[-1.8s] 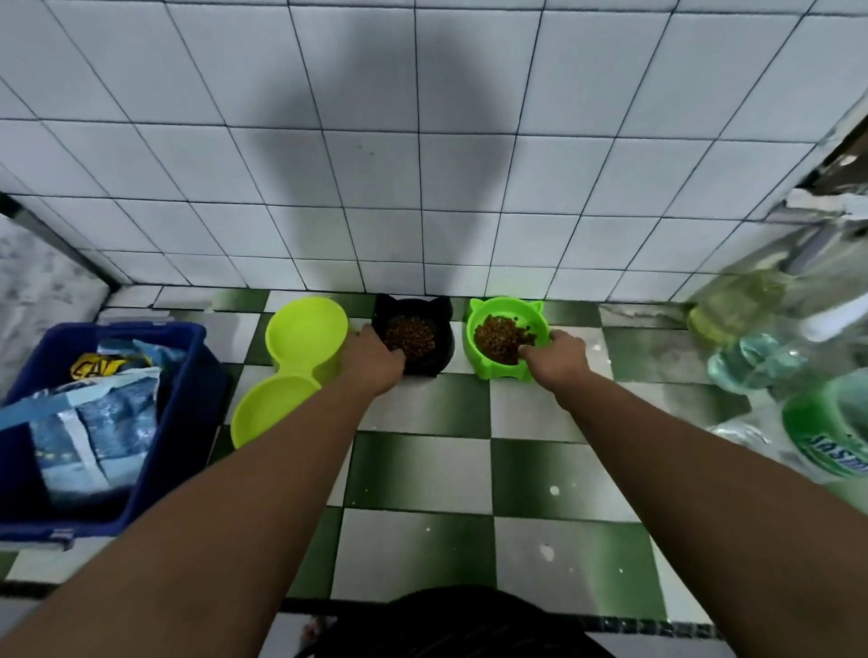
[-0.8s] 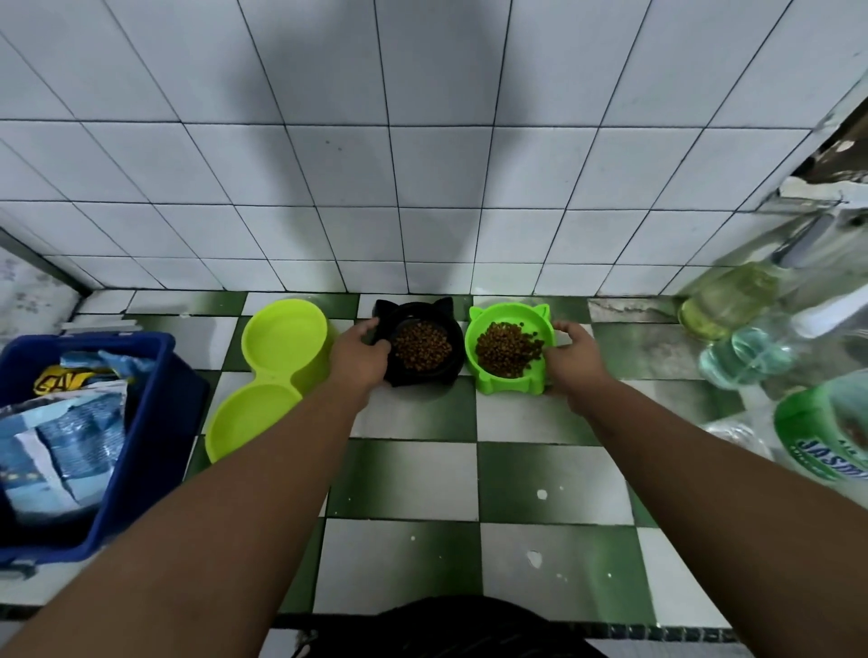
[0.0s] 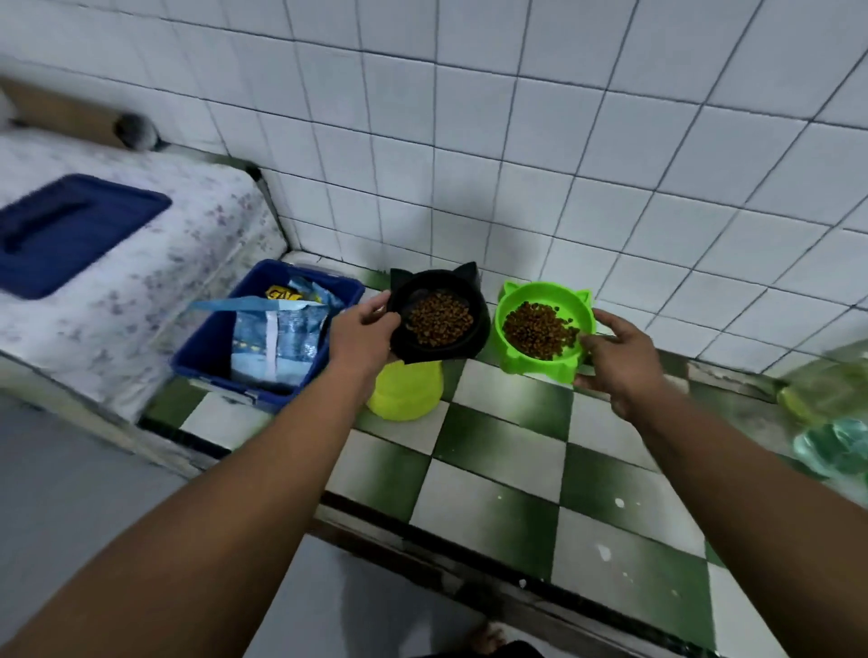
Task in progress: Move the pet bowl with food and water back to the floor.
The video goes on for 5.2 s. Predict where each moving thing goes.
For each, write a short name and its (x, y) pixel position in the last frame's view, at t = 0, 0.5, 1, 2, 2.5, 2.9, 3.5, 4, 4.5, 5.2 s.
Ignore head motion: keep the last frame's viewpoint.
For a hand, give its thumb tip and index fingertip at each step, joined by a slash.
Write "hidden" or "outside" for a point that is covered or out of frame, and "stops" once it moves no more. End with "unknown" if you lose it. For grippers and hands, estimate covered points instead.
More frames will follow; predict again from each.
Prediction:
black cat-ear pet bowl: (438, 316) (37, 413) outside outside outside outside stops
green cat-ear pet bowl: (542, 330) (205, 361) outside outside outside outside stops
left hand: (396, 319)/(392, 295) outside outside outside outside outside outside outside outside outside
right hand: (581, 338)/(585, 311) (230, 367)/(232, 331) outside outside outside outside outside outside outside outside

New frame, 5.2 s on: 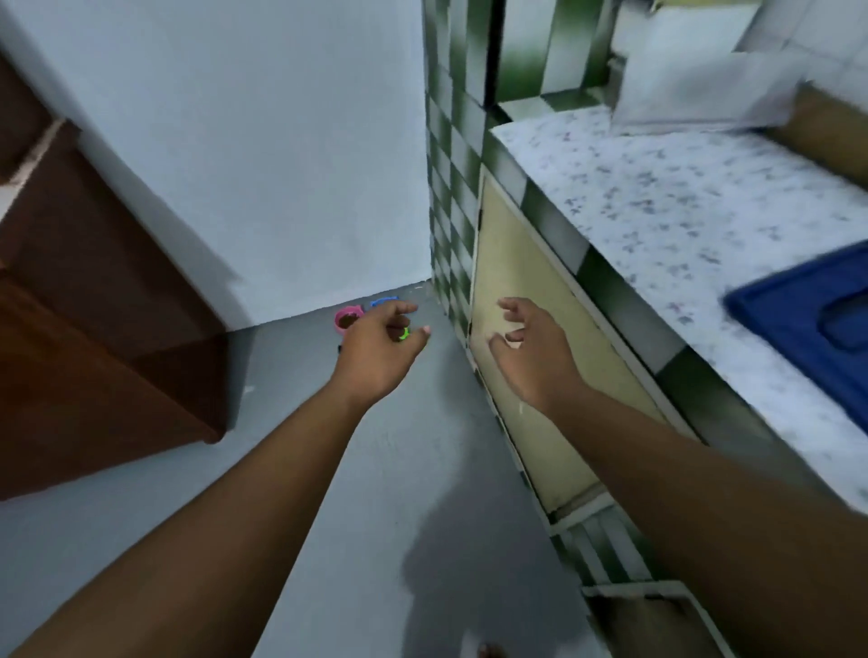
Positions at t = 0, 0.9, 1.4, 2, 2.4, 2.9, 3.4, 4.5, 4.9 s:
lime double pet bowl: hidden outside outside outside outside outside outside outside (711, 574)
left hand: (426, 327)/(418, 312) outside outside outside outside outside outside outside (530, 434)/(545, 440)
right hand: (490, 331)/(500, 301) outside outside outside outside outside unknown

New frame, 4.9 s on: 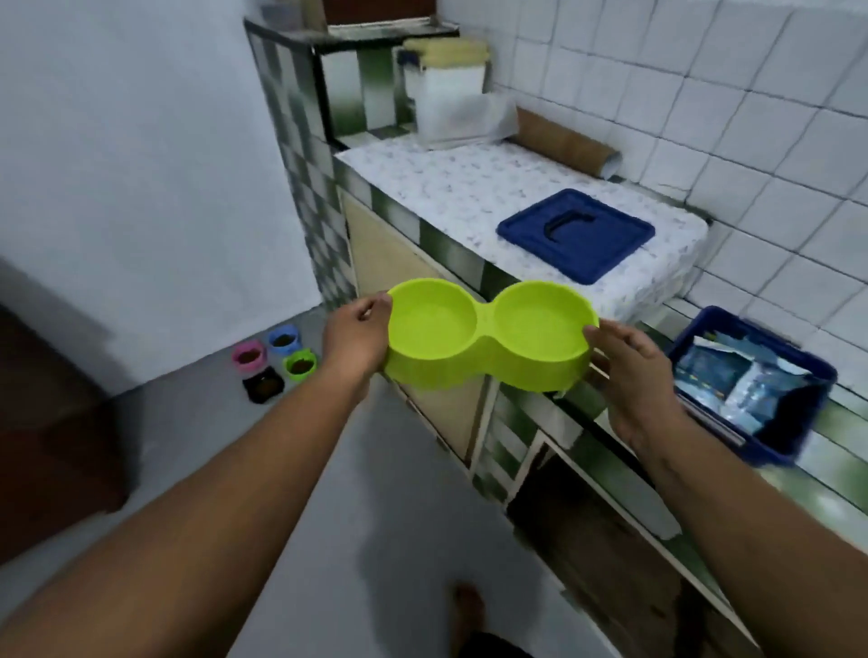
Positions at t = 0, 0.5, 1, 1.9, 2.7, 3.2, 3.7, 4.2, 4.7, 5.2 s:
lime double pet bowl: (484, 328) (294, 296) (205, 282) (197, 357) (216, 388) (214, 392) (214, 385) stops
left hand: (386, 291)/(398, 298) (200, 303)/(210, 304) (123, 293)/(131, 300) (175, 386)/(170, 391) (220, 406)/(214, 403) (224, 410)/(217, 413) (219, 397)/(207, 410) (198, 330)/(188, 331) (177, 291)/(170, 292) (206, 287)/(202, 284)
right hand: (585, 330)/(592, 324) (364, 272)/(370, 267) (257, 257)/(259, 251) (210, 327)/(209, 325) (220, 365)/(213, 364) (217, 371)/(207, 366) (216, 365)/(216, 356) (218, 313)/(217, 310) (222, 264)/(220, 260) (265, 267)/(260, 257)

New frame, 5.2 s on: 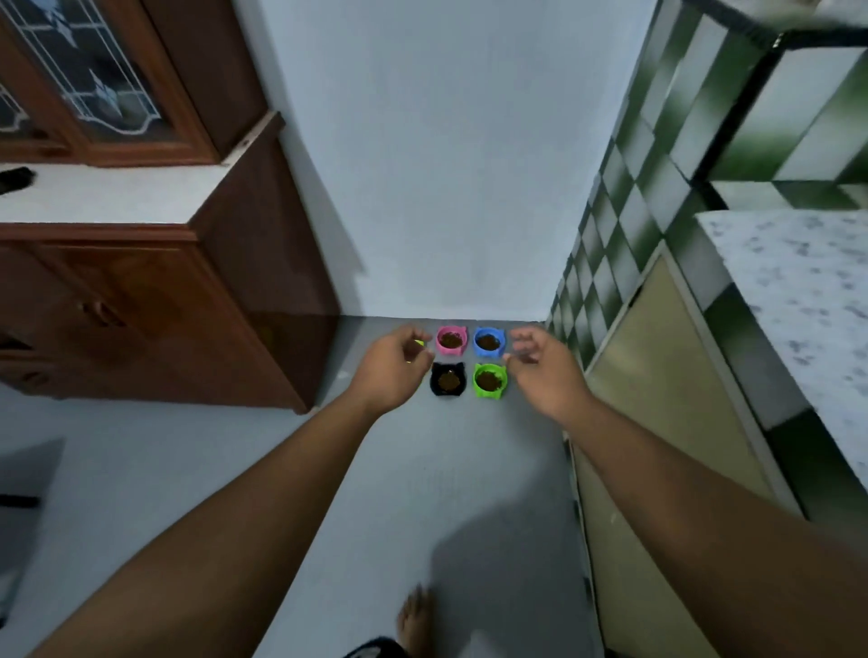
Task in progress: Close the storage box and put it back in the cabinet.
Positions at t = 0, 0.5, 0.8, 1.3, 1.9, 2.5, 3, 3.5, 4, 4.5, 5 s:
left hand: (429, 352)/(427, 343) (440, 439)/(445, 432) (466, 566)/(475, 558) outside outside outside outside outside outside outside outside
right hand: (506, 358)/(507, 338) (550, 459)/(559, 431) (584, 632)/(599, 598) unknown

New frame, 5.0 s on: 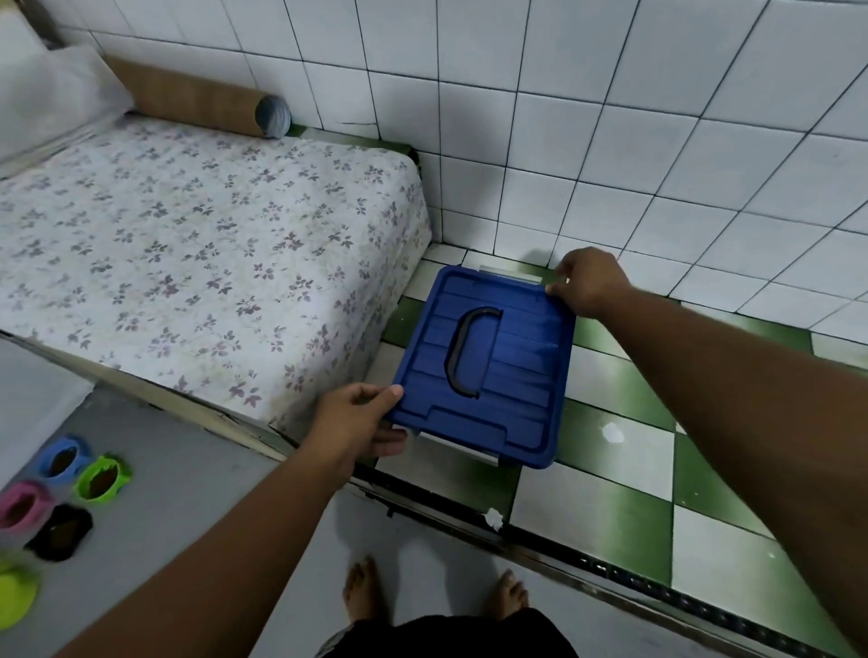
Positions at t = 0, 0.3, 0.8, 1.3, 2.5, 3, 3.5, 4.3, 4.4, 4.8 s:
blue box lid with handle: (486, 362) (484, 361) (484, 359) (486, 359) (486, 359) (481, 360) (480, 361) (480, 412) (478, 437) (460, 587)
blue storage box: (481, 396) (481, 396) (481, 396) (481, 396) (481, 396) (479, 388) (480, 388) (468, 454) (465, 479) (450, 627)
left hand: (400, 389)/(396, 401) (395, 387)/(384, 399) (443, 473)/(406, 394) (437, 449)/(405, 396) (440, 437)/(411, 401) (435, 437)/(408, 396) (442, 437)/(407, 388) (389, 387)/(394, 384) (387, 398)/(394, 387) (357, 525)/(357, 504)
right hand: (548, 288)/(561, 282) (524, 291)/(519, 271) (521, 289)/(521, 269) (522, 286)/(522, 270) (511, 287)/(517, 295) (515, 292)/(517, 298) (514, 291)/(518, 297) (578, 414)/(583, 442) (579, 457)/(581, 479) (584, 629)/(577, 641)

